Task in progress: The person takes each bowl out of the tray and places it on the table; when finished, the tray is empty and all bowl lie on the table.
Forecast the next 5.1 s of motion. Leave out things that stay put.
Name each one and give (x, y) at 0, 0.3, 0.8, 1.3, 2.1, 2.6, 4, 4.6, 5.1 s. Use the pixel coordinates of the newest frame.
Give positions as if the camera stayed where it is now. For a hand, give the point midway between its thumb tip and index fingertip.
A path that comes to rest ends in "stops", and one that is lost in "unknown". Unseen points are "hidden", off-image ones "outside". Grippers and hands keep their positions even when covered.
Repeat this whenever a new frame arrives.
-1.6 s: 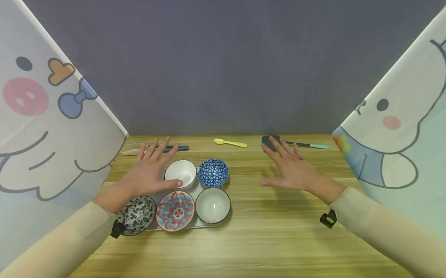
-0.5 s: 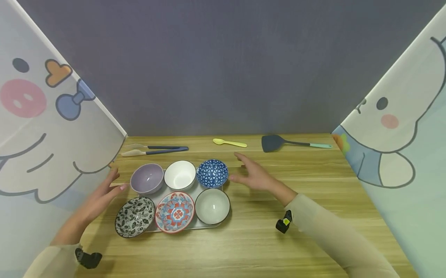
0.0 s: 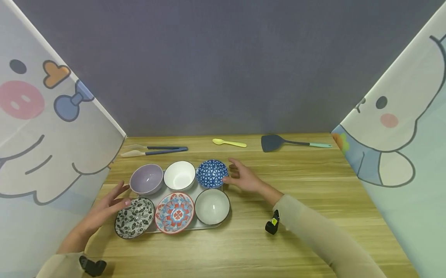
blue patterned bowl: (213, 174) (213, 174) (213, 174) (212, 174) (213, 174) (219, 168) (251, 167) stops
white bowl with thin dark rim: (179, 176) (179, 176) (179, 176) (179, 176) (179, 176) (179, 176) (192, 175) (198, 175) (198, 175)
purple bowl: (146, 179) (146, 179) (146, 179) (146, 179) (146, 179) (148, 180) (160, 179) (165, 179) (166, 178)
left hand: (118, 194) (121, 196) (125, 195) (126, 196) (123, 194) (124, 194) (134, 193) (140, 193) (131, 187)
right hand: (225, 170) (223, 170) (220, 172) (221, 172) (223, 171) (230, 166) (266, 167) (264, 169) (262, 153)

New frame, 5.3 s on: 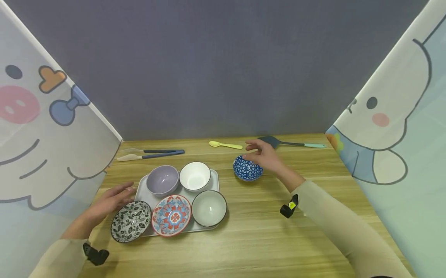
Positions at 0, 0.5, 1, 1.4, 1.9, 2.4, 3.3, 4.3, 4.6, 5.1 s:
white bowl with thin dark rim: (195, 177) (195, 177) (195, 177) (195, 176) (194, 177) (194, 177) (199, 167) (269, 152) (280, 157) (286, 163)
right hand: (244, 149) (212, 160) (205, 170) (205, 173) (203, 175) (204, 174) (211, 162) (286, 151) (297, 157) (303, 164)

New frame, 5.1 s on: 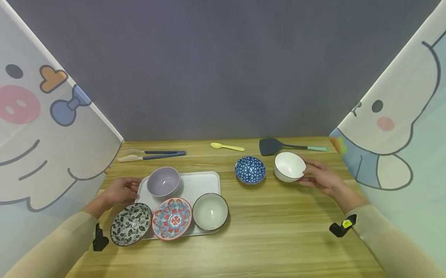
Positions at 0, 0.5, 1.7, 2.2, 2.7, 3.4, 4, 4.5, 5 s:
right hand: (306, 168) (305, 170) (312, 164) (286, 150) (233, 153) (186, 169) (177, 173) (172, 177) (171, 180)

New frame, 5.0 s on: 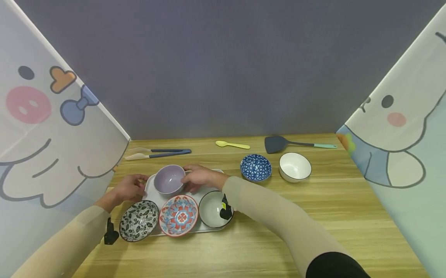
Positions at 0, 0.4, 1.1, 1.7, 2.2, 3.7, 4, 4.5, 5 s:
purple bowl: (170, 180) (170, 180) (176, 180) (183, 173) (204, 166) (317, 155) (333, 158) (339, 168) (337, 170)
right hand: (177, 178) (178, 178) (184, 176) (194, 169) (216, 161) (336, 157) (354, 162) (359, 174) (358, 177)

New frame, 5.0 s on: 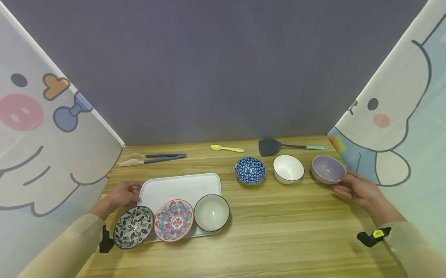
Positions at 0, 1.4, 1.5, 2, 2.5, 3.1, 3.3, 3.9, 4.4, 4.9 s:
right hand: (348, 176) (346, 172) (341, 170) (301, 168) (261, 179) (233, 197) (228, 201) (220, 211) stops

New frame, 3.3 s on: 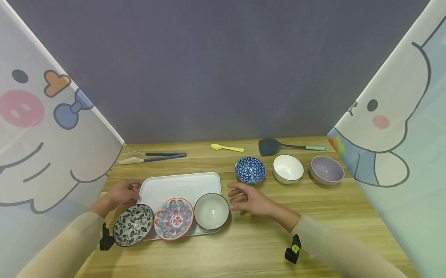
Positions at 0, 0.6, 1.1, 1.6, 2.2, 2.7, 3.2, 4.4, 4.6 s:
gray-cream bowl with brown rim: (211, 212) (211, 212) (212, 211) (211, 211) (212, 213) (212, 212) (213, 211) (250, 203) (254, 204)
right hand: (228, 200) (220, 210) (220, 211) (220, 210) (221, 209) (221, 208) (224, 205) (265, 201) (269, 201)

